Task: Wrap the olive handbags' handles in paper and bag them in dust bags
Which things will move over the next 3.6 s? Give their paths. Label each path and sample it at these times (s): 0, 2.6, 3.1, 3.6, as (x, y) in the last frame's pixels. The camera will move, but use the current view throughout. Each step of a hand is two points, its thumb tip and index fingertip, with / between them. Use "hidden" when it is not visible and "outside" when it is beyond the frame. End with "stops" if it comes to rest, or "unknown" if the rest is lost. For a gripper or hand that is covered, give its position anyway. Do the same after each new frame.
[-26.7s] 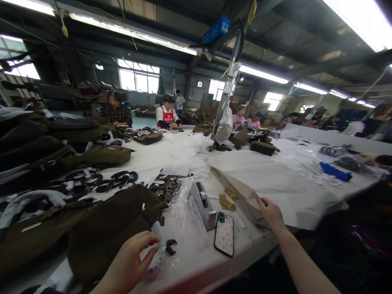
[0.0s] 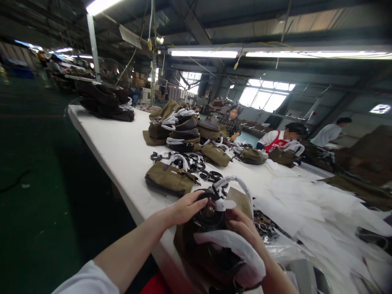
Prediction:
olive handbag with white-wrapped handles: (211, 253) (207, 253) (207, 250) (207, 246)
beige paper sheet: (232, 208) (213, 217) (211, 223) (209, 229)
left hand: (210, 200)/(214, 204) (209, 221)/(210, 231) (188, 204)/(192, 209) (186, 202)/(187, 191)
right hand: (224, 220)/(214, 209) (217, 211)/(213, 199) unknown

